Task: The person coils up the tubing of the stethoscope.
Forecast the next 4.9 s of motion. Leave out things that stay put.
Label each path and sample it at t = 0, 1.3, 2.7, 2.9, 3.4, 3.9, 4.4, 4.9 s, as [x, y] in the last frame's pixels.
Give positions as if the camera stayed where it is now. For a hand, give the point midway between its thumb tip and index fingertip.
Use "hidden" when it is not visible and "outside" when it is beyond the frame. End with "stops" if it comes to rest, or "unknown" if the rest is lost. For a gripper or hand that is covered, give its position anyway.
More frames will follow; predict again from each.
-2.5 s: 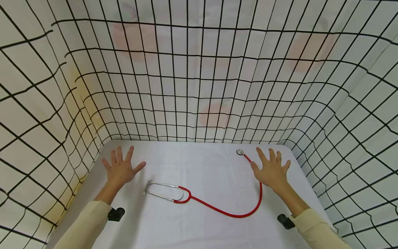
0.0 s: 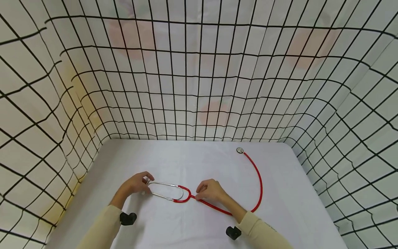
red stethoscope: [199, 200] [199, 200] [205, 189] [205, 188] [206, 187] [207, 184] [206, 182] [204, 179]
left hand: [155, 185] [155, 188] [159, 185] [160, 183] [161, 176] [162, 170] [160, 166] [165, 175]
right hand: [199, 195] [206, 202] [214, 190] [216, 190] [218, 189] [222, 190] [223, 187] [215, 177]

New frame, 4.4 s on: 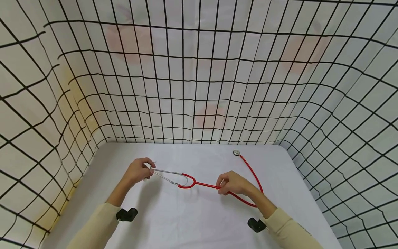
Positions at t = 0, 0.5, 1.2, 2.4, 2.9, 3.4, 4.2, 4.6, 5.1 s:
red stethoscope: [203, 184] [202, 181] [206, 191] [210, 165] [208, 161] [200, 160] [193, 174] [200, 185] [210, 190]
left hand: [157, 170] [162, 178] [181, 186] [190, 171] [190, 164] [182, 159] [176, 173] [186, 183] [196, 187]
right hand: [220, 189] [212, 179] [204, 174] [198, 166] [195, 164] [190, 180] [197, 175] [206, 160] [210, 165]

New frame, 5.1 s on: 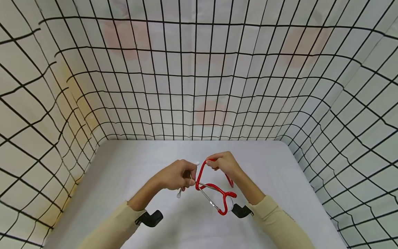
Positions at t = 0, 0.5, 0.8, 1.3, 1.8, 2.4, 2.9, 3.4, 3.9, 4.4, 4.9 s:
red stethoscope: [210, 186] [216, 173] [209, 163] [202, 164] [192, 164] [194, 171] [205, 184] [212, 166] [201, 156] [191, 158] [191, 171]
left hand: [196, 183] [199, 174] [195, 165] [187, 162] [178, 162] [180, 170] [192, 180] [198, 167] [188, 157] [177, 159] [174, 168]
right hand: [209, 161] [202, 174] [196, 182] [195, 187] [199, 181] [207, 166] [210, 160] [205, 166] [197, 176] [198, 176] [202, 171]

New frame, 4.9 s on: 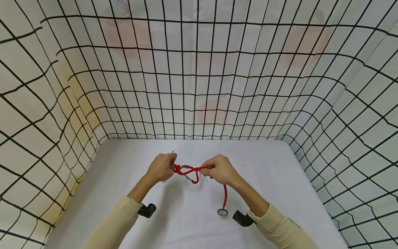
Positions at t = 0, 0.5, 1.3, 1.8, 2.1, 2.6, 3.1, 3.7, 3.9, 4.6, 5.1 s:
red stethoscope: [192, 170] [202, 184] [210, 161] [195, 152] [192, 151] [188, 152] [196, 167] [207, 174] [208, 173] [210, 171] [203, 156]
left hand: [175, 167] [188, 178] [195, 159] [183, 152] [178, 151] [174, 152] [186, 163] [196, 170] [197, 171] [198, 165] [191, 155]
right hand: [203, 170] [208, 155] unknown

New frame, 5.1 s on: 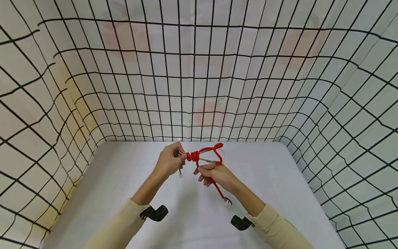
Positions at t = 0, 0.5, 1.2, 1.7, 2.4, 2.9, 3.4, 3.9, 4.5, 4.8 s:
red stethoscope: [201, 158] [193, 154] [186, 151] [192, 171] [202, 176] [201, 165] [195, 156] [190, 154] [191, 156] [193, 157]
left hand: [189, 157] [181, 153] [174, 151] [181, 165] [190, 171] [189, 162] [184, 155] [178, 154] [180, 158] [183, 159]
right hand: [199, 171] [199, 170] [198, 180] [203, 167] [208, 165] [201, 170] [197, 170] [200, 168] [203, 163] [202, 159]

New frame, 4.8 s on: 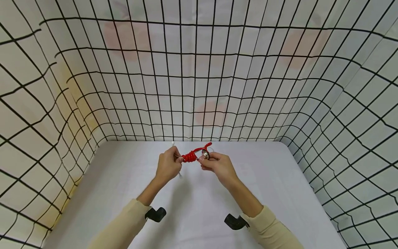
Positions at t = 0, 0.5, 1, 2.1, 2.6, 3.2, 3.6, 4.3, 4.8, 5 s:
red stethoscope: [194, 156] [196, 154] [196, 151] [196, 152] [196, 155] [197, 157] [195, 159] [198, 162] [195, 163] [196, 167]
right hand: [203, 159] [205, 154] [207, 155] [209, 154] [213, 151] [216, 153] [212, 159] [215, 163] [214, 160] [214, 164]

